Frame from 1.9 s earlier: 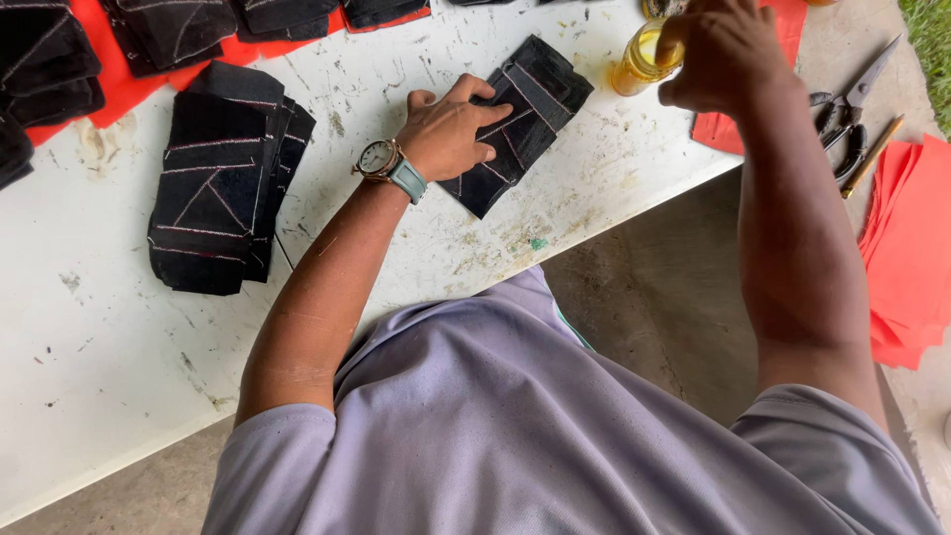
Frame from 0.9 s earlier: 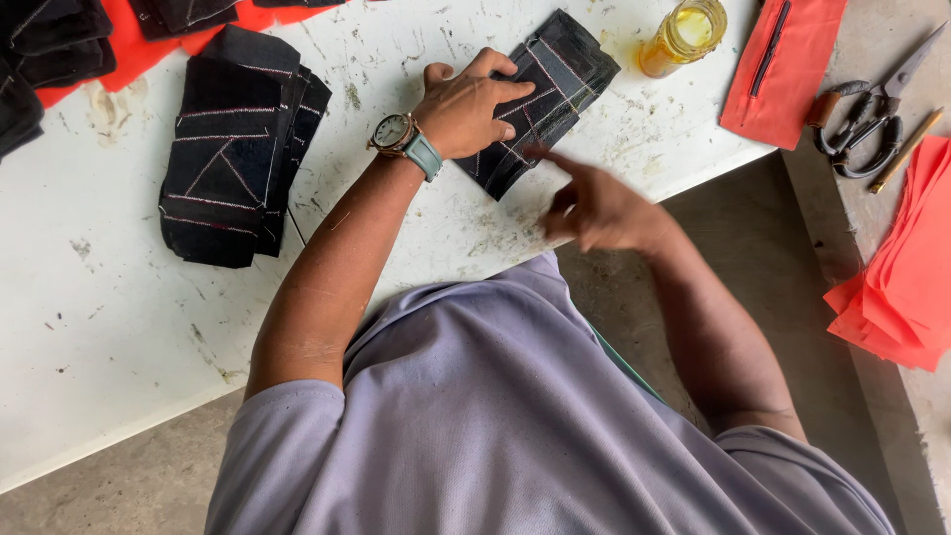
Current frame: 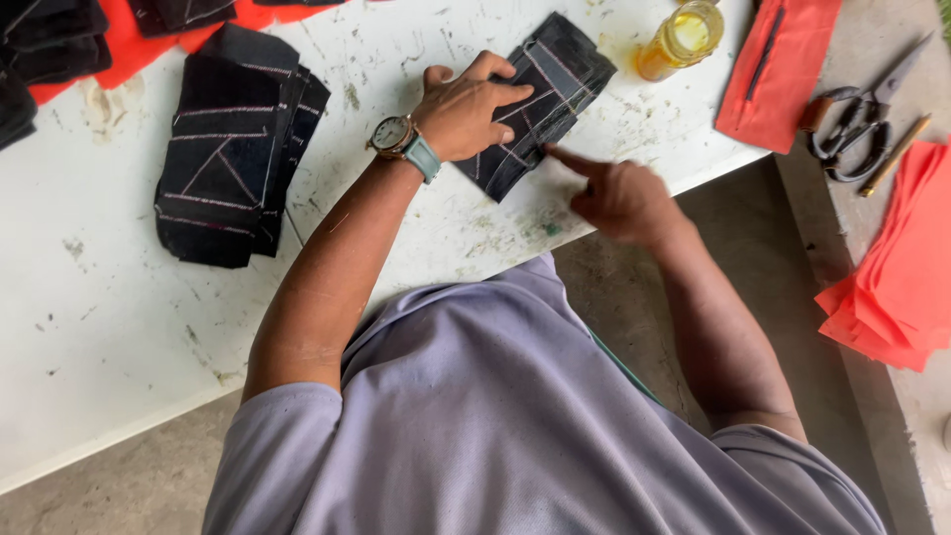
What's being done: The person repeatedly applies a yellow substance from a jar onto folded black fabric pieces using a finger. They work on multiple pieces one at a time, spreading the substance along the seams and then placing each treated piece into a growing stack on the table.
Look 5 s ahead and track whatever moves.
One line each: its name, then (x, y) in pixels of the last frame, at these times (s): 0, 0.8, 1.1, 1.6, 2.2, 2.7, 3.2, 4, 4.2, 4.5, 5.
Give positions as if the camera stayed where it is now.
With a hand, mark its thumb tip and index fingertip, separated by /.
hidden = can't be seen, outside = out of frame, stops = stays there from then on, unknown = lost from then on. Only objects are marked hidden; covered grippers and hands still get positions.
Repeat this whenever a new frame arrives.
black stitched fabric piece with gray band: (532, 107) (532, 107) (532, 107) (515, 102) (491, 84) (493, 89) (493, 89) (507, 71) (515, 69) outside outside
left hand: (503, 142)/(524, 98) (504, 139)/(524, 97) (505, 140)/(524, 97) (502, 119)/(488, 106) (507, 130)/(513, 102) (506, 133)/(512, 108) (507, 140)/(514, 113) (468, 77)/(423, 30) (510, 82)/(461, 22) outside (434, 5)/outside
right hand: (572, 209)/(549, 151) (596, 160)/(569, 127) (587, 166)/(560, 111) (699, 84)/(701, 46) (675, 122)/(686, 33) (572, 219)/(562, 121) (581, 202)/(556, 130) (574, 213)/(547, 138) (572, 213)/(550, 148) (584, 231)/(588, 175) (640, 192)/(650, 160)

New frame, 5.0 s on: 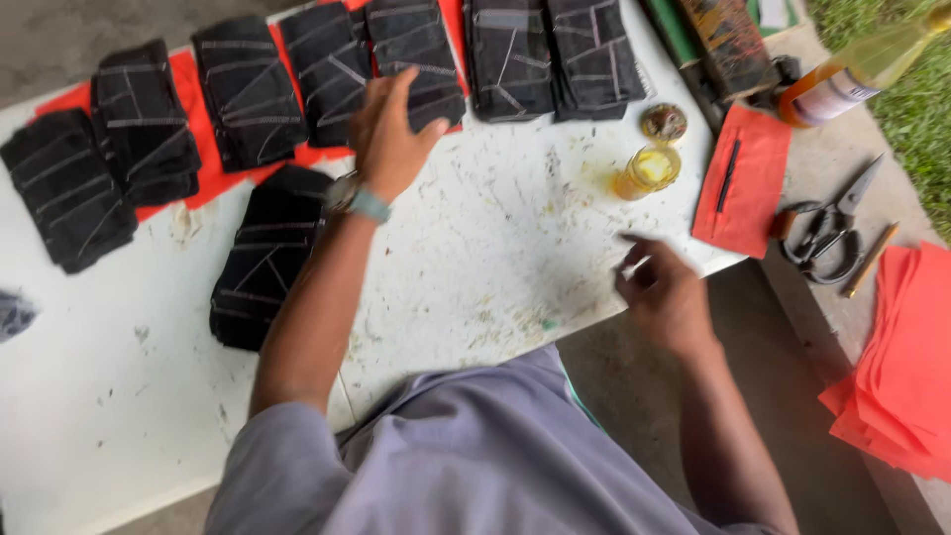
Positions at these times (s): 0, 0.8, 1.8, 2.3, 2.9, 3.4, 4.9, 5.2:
black fabric piece with pink stitching: (270, 256) (187, 245) (177, 247) (162, 255) (369, 222) (504, 221) (491, 221) (491, 221)
black fabric piece with pink stitching: hidden hidden (273, 214) (308, 205) stops
left hand: (441, 130)/(409, 70) (310, 201)/(269, 155) (258, 243)/(227, 201) (214, 172)/(239, 167) (429, 153)/(451, 136) (523, 221)/(535, 194) stops
right hand: (619, 279)/(625, 251) (658, 189)/(658, 150) (717, 176)/(736, 133) (696, 190)/(716, 157) (654, 241)/(666, 185) (599, 258)/(590, 186) (566, 276)/(544, 213) (571, 262)/(532, 228)

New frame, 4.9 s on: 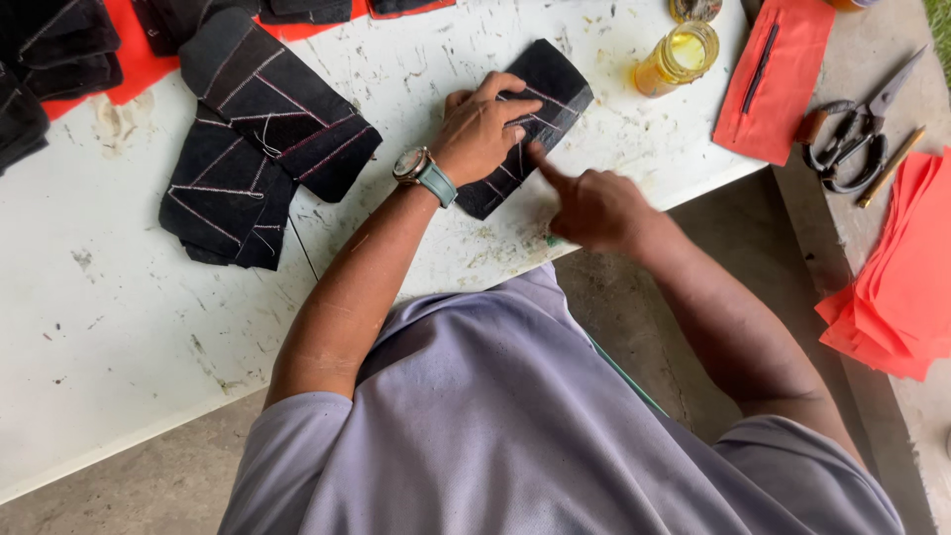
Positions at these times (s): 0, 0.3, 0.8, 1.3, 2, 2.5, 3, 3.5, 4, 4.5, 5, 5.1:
black fabric piece with pink stitching: (520, 131) (520, 131) (520, 131) (520, 131) (520, 131) (490, 109) (502, 95) (512, 89) (512, 89) (505, 97) (534, 108) (532, 112)
left hand: (517, 130)/(534, 104) (523, 127)/(537, 100) (522, 123)/(531, 83) (508, 140)/(527, 101) (504, 139)/(521, 102) (479, 166)/(499, 140) (514, 159)/(521, 110) (516, 155)/(535, 111) (518, 157)/(537, 111) (548, 148)/(519, 105) (523, 137)/(545, 110) (518, 139)/(543, 104)
right hand: (573, 198)/(551, 124) (580, 181)/(537, 142) (692, 101)/(682, 62) (632, 209)/(618, 97) (567, 245)/(525, 197) (694, 97)/(678, 43) (711, 101)/(696, 45) (588, 236)/(587, 129) (591, 214)/(579, 128) (688, 93)/(692, 36) (675, 91)/(667, 52) (691, 101)/(678, 44)

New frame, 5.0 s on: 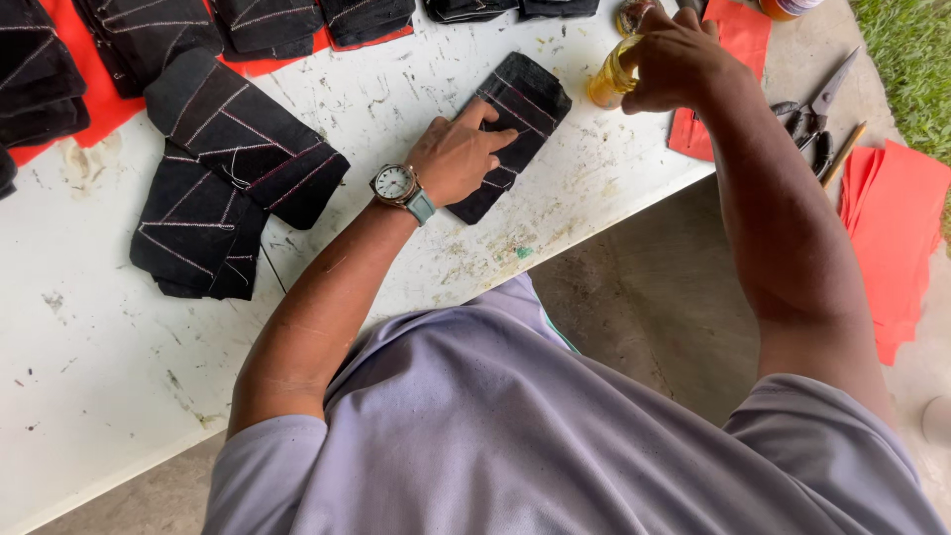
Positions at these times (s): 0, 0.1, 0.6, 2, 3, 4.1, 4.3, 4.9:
black fabric piece with pink stitching: (502, 137) (500, 141) (500, 141) (500, 141) (500, 141) (500, 141) (474, 140) (472, 123)
left hand: (493, 165)/(512, 138) (488, 167)/(509, 132) (479, 169)/(504, 130) (481, 169)/(504, 132) (480, 171)/(501, 133) (479, 173)/(499, 130) (500, 161)/(469, 134) (496, 161)/(489, 117)
right hand: (634, 114)/(623, 78) (647, 124)/(631, 72) (581, 190)/(569, 107) (573, 175)/(544, 123) (650, 102)/(648, 85) (541, 263)/(505, 227) (650, 115)/(641, 71) (632, 194)/(636, 95)

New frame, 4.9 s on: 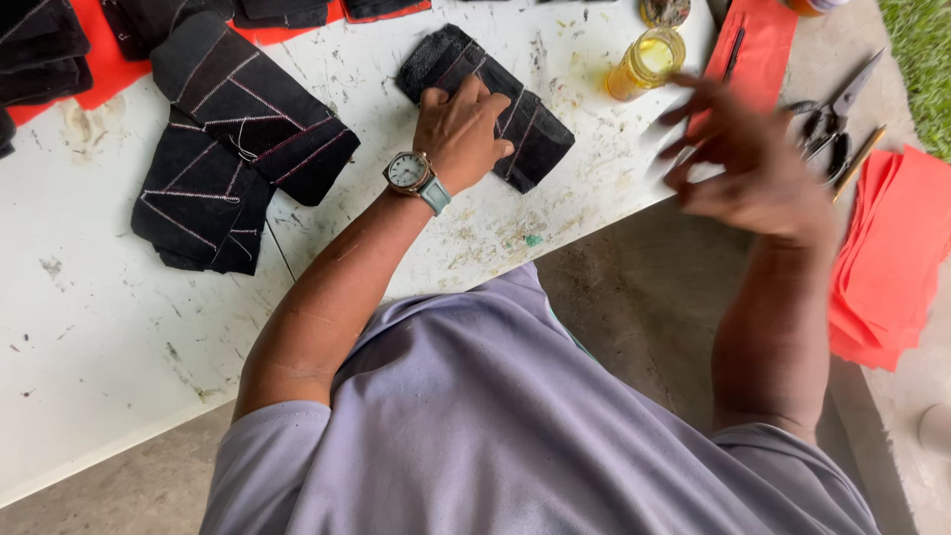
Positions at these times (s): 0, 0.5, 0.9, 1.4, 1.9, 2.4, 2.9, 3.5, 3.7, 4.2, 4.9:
black fabric piece with pink stitching: (486, 108) (487, 107) (487, 107) (496, 100) (522, 82) outside outside stops
black fabric piece with pink stitching: (254, 110) (254, 110) (254, 110) (254, 110) (254, 110) (254, 110) (240, 121) (208, 76) (284, 65) (379, 93) (483, 135)
left hand: (509, 150)/(504, 103) (510, 148)/(505, 104) (509, 149)/(503, 107) (461, 89)/(419, 46) (517, 124)/(478, 65) outside (328, 166)/(290, 75) (234, 94)/(235, 88) (232, 32)/(234, 12) (324, 39)/(339, 33) (497, 210)/(480, 146)
right hand: (651, 191)/(662, 88) (562, 240)/(553, 149) (559, 242)/(533, 168) (557, 240)/(529, 170) (545, 248)/(521, 198) (545, 250)/(526, 211) (633, 175)/(634, 138) (658, 109)/(651, 62) (663, 110)/(668, 72) (711, 125)/(710, 66) (602, 177)/(606, 85)

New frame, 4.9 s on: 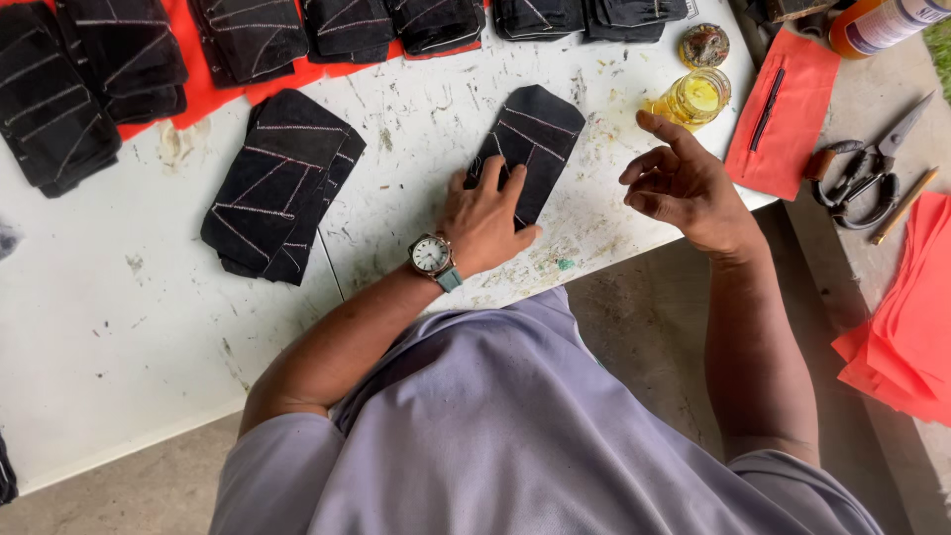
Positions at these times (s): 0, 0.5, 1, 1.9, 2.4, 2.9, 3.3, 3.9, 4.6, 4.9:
black fabric piece with pink stitching: (523, 156) (587, 235) (592, 232) (590, 194) (521, 172) (501, 172) stops
left hand: (529, 228)/(517, 168) (496, 199)/(509, 195) (449, 205)/(463, 208) (508, 191)/(491, 183) (501, 187)/(513, 148) (491, 185)/(509, 153) (492, 180)/(509, 147) (497, 185)/(513, 150) (518, 178)/(523, 136) (533, 182)/(541, 142)
right hand: (633, 201)/(640, 116) (630, 164)/(689, 57) (607, 178)/(615, 98) (625, 144)/(661, 76) (627, 232)/(618, 145) (584, 211)/(568, 126) (529, 301)/(494, 254) (579, 171)/(555, 122) (659, 158)/(669, 115) (699, 141)/(703, 114)

